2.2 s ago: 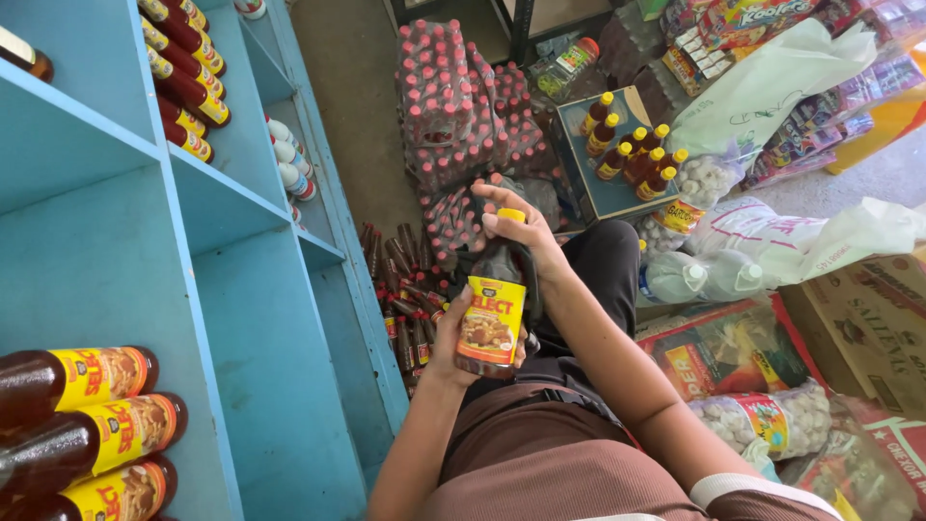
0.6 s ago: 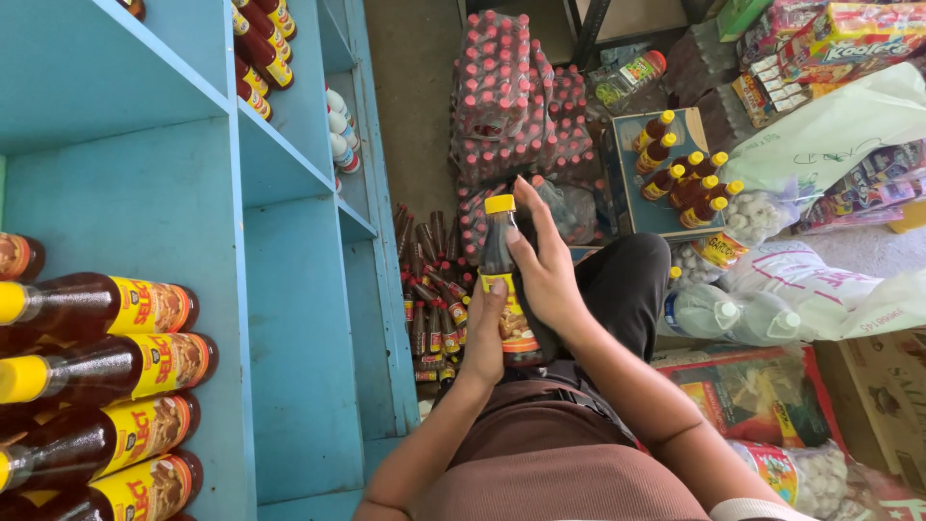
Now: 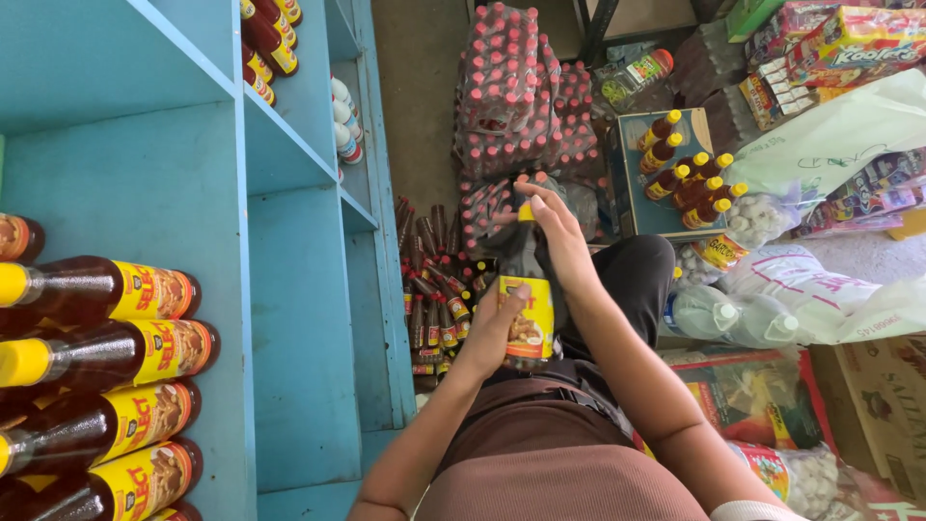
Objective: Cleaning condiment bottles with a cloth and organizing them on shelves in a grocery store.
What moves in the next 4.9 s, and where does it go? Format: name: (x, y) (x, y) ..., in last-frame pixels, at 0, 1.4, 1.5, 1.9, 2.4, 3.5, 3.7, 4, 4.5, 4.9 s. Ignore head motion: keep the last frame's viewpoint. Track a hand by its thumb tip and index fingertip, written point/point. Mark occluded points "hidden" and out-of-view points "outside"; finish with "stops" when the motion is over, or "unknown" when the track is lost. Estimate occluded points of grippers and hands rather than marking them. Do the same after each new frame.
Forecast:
yellow-capped brown sauce bottle: (527, 289) (467, 261) (463, 264) (487, 269) (455, 305) (472, 266) (469, 252) (495, 254) (488, 258) (483, 244)
dark grey cleaning cloth: (551, 282) (526, 259) (521, 312) (549, 338) (539, 316) (543, 328) (544, 310) (547, 311) (545, 294) (516, 305)
left hand: (524, 291)/(530, 282) (479, 252)/(491, 261) (481, 251)/(478, 258) (517, 286)/(489, 252) (492, 308)/(459, 282) (520, 276)/(464, 247) (519, 261)/(465, 232) (532, 270)/(478, 229) (530, 264)/(477, 239) (518, 243)/(468, 220)
right hand: (533, 203)/(515, 186) (495, 289)/(481, 276) (553, 276)/(517, 264) (579, 280)/(563, 272) (567, 286)/(556, 252) (542, 222)/(510, 219) (544, 221)/(504, 218) (541, 221)/(506, 219) (541, 204)/(494, 199) (509, 220)/(482, 230)

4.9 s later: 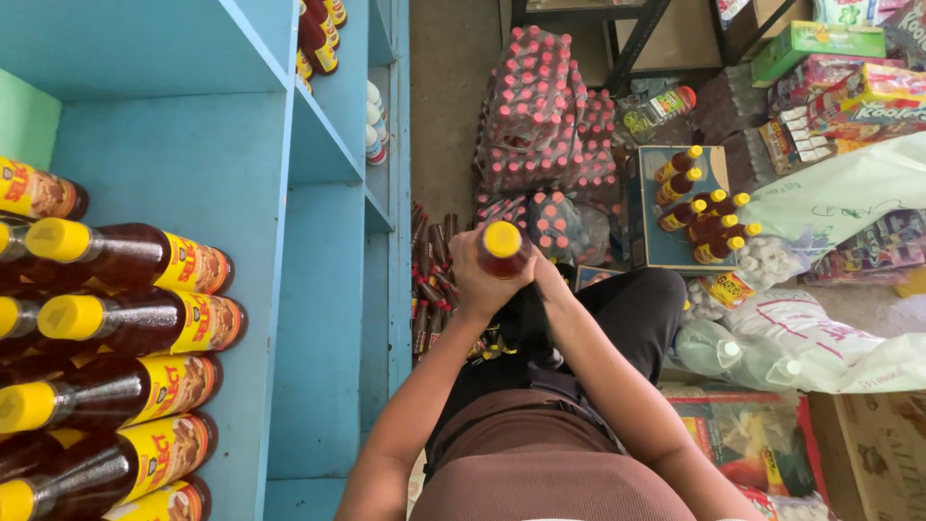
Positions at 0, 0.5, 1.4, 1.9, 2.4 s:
yellow-capped brown sauce bottle: (502, 255) (516, 254) (486, 261) (473, 271) (511, 312)
dark grey cleaning cloth: (527, 318) (516, 326) (530, 292) (456, 313) (540, 260)
left hand: (538, 257)/(492, 229) (533, 282)/(494, 247) (477, 271)/(486, 243) (461, 268)/(493, 268) (501, 281)/(520, 305)
right hand: (529, 234)/(502, 241) (494, 250)/(478, 258) (473, 252)/(464, 219) (464, 326)/(450, 285) (502, 256)/(500, 225)

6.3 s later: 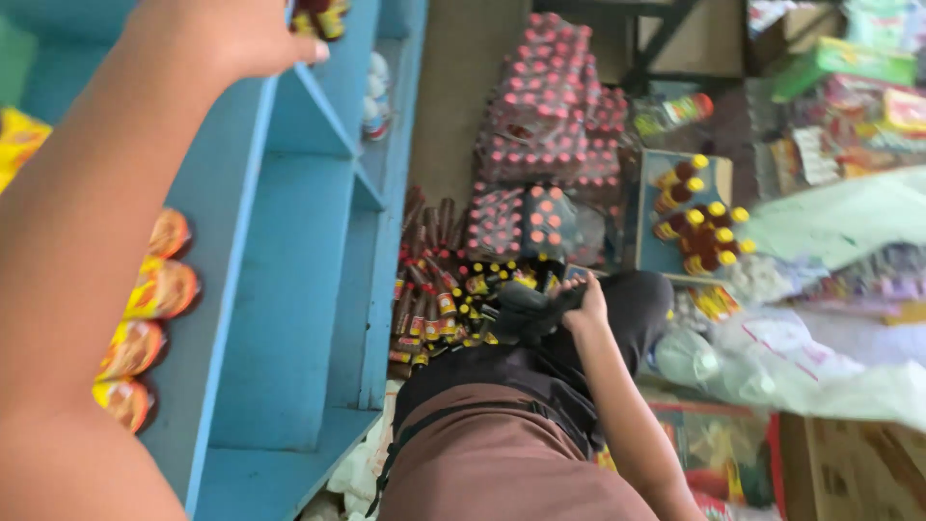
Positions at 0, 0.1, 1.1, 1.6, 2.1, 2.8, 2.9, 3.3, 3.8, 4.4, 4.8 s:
yellow-capped brown sauce bottle: (676, 226) (676, 226) (676, 226) (599, 188) (561, 335) (519, 512) outside (589, 510) outside (587, 504) (605, 505)
dark grey cleaning cloth: (532, 308) (513, 298) (533, 260) (538, 302) (504, 350) (552, 428) (545, 400) (574, 389) (655, 366) (641, 359) (670, 394)
right hand: (590, 274)/(581, 277) (570, 254)/(559, 258) (589, 196)/(605, 189) (587, 236)/(607, 226) (505, 359)/(515, 343) (569, 384)/(531, 361) (535, 388)/(513, 359) (542, 380)/(550, 376) (613, 350)/(619, 338) (608, 354)/(611, 344) (636, 371)/(640, 366)

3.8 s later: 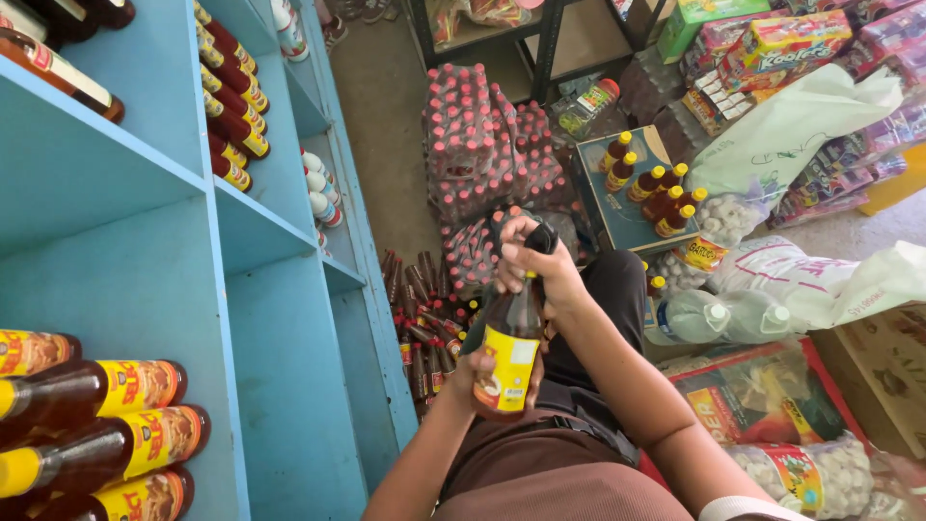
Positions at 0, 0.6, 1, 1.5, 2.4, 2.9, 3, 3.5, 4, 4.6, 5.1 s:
yellow-capped brown sauce bottle: (511, 347) (499, 341) (519, 336) (508, 332) (517, 308) (476, 273) (479, 275) (436, 277) (443, 283) (430, 290) (418, 284)
dark grey cleaning cloth: (540, 240) (522, 241) (561, 251) (552, 243) (553, 243) (488, 305) (491, 286) (454, 310) (460, 304) (462, 308) (464, 312)
left hand: (491, 368)/(535, 356) (473, 361)/(534, 352) (517, 368)/(537, 347) (500, 371)/(532, 349) (537, 357)/(528, 329) (466, 280)/(493, 276) (462, 287)/(493, 286) (424, 287)/(454, 286) (436, 297)/(460, 282) (421, 297)/(463, 296) (423, 295)/(459, 287)
right hand: (504, 250)/(505, 239) (499, 253)/(497, 246) (529, 253)/(529, 248) (521, 247)/(521, 239) (516, 257)/(514, 238) (468, 297)/(473, 244) (474, 281)/(474, 229) (444, 309)/(430, 255) (447, 301)/(441, 250) (451, 312)/(429, 275) (450, 312)/(456, 255)

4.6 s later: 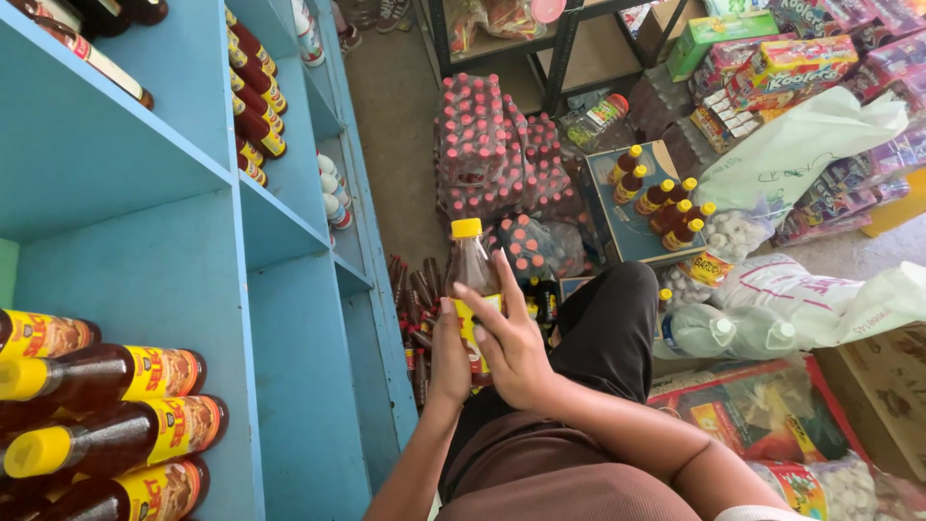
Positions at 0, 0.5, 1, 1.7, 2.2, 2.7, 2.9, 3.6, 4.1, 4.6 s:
yellow-capped brown sauce bottle: (476, 301) (471, 298) (507, 314) (496, 311) (482, 299) (483, 300) (508, 320) (518, 339) (482, 306) (500, 325)
dark grey cleaning cloth: (490, 319) (491, 322) (539, 320) (506, 271) (491, 305) (498, 324) (524, 261) (513, 258) (511, 271) (508, 285)
left hand: (445, 305)/(486, 305) (447, 304)/(481, 297) (469, 299)/(516, 310) (493, 299)/(487, 282) (477, 288)/(482, 273) (482, 296)/(485, 277) (507, 299)/(495, 288) (492, 316)/(525, 326) (471, 295)/(490, 284) (478, 307)/(502, 304)
right hand: (480, 322)/(459, 284) (476, 322)/(485, 265) (493, 248)/(486, 223) (499, 275)/(497, 229) (487, 304)/(479, 258) (489, 323)/(489, 274) (511, 270)/(510, 223) (497, 257)/(492, 225) (480, 312)/(488, 253) (494, 292)/(501, 235)

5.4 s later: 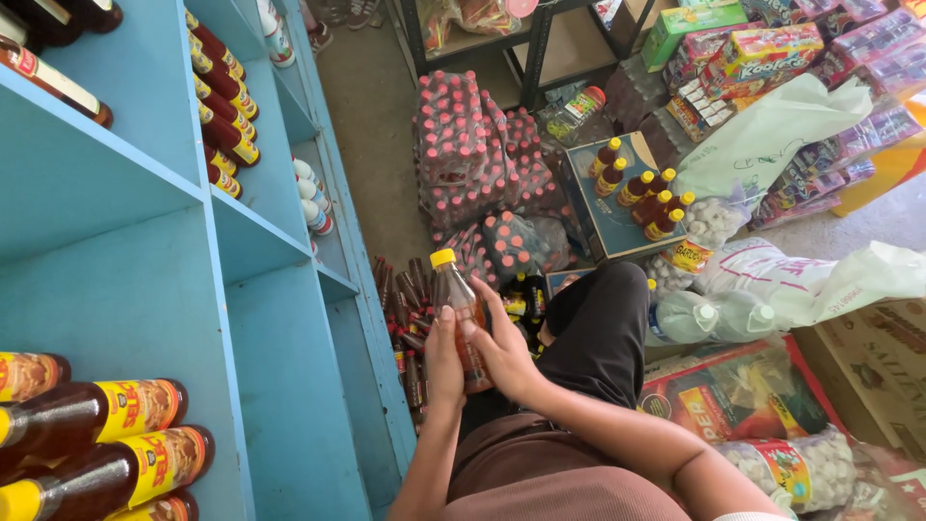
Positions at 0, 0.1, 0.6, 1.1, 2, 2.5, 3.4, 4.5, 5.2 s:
yellow-capped brown sauce bottle: (460, 323) (459, 318) (493, 337) (460, 306) (461, 331) (450, 326) (482, 327) (506, 322) (484, 302)
dark grey cleaning cloth: hidden hidden hidden hidden (489, 323) (523, 347) (502, 341) (523, 288) (516, 315)
left hand: (451, 313)/(469, 314) (449, 308)/(466, 311) (476, 313)/(488, 322) (468, 302)/(468, 292) (440, 327)/(468, 320) (427, 326)/(460, 312) (481, 323)/(466, 293) (508, 324)/(504, 299) (453, 286)/(486, 285)
right hand: (468, 324)/(474, 273) (463, 340)/(474, 280) (475, 269)/(474, 248) (463, 335)/(476, 276) (483, 299)/(481, 268) (557, 339)/(531, 316) (482, 299)/(483, 243) (492, 244)/(489, 216) (506, 275)/(486, 247)

